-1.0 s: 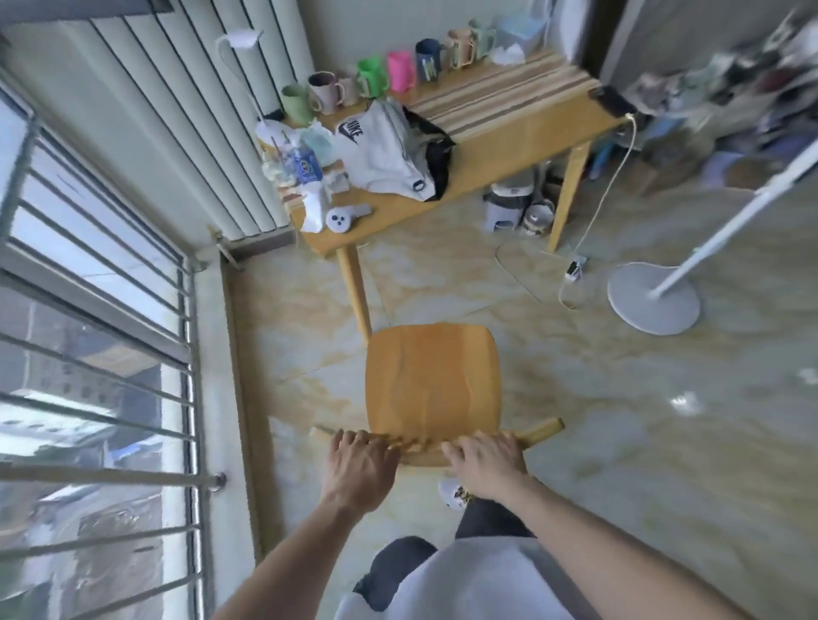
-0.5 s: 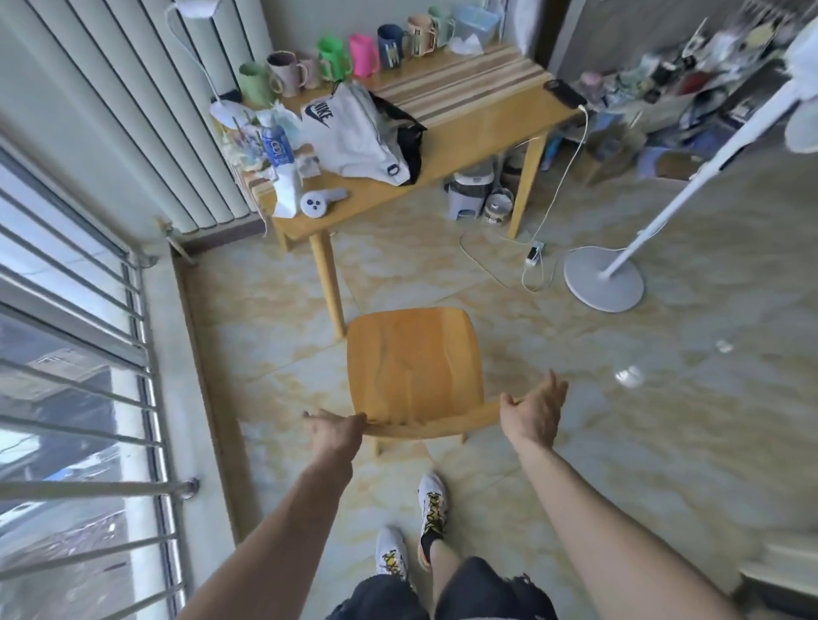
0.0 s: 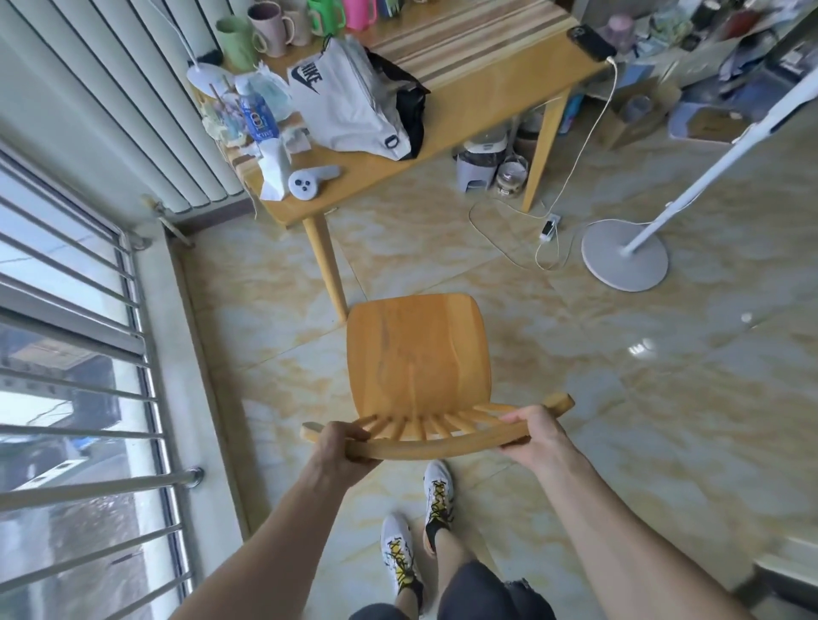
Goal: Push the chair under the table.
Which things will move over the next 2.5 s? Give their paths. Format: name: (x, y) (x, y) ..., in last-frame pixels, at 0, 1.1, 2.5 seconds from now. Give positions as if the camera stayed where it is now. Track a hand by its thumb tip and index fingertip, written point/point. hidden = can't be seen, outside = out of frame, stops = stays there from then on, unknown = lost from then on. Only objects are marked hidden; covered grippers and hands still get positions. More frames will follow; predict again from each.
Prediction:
wooden chair: (421, 381) (416, 169) (461, 116)
left hand: (364, 446)/(380, 432) (371, 158)/(367, 164) (422, 128)/(422, 140)
right hand: (501, 428)/(499, 414) (476, 144)/(478, 144) (498, 97)/(496, 106)

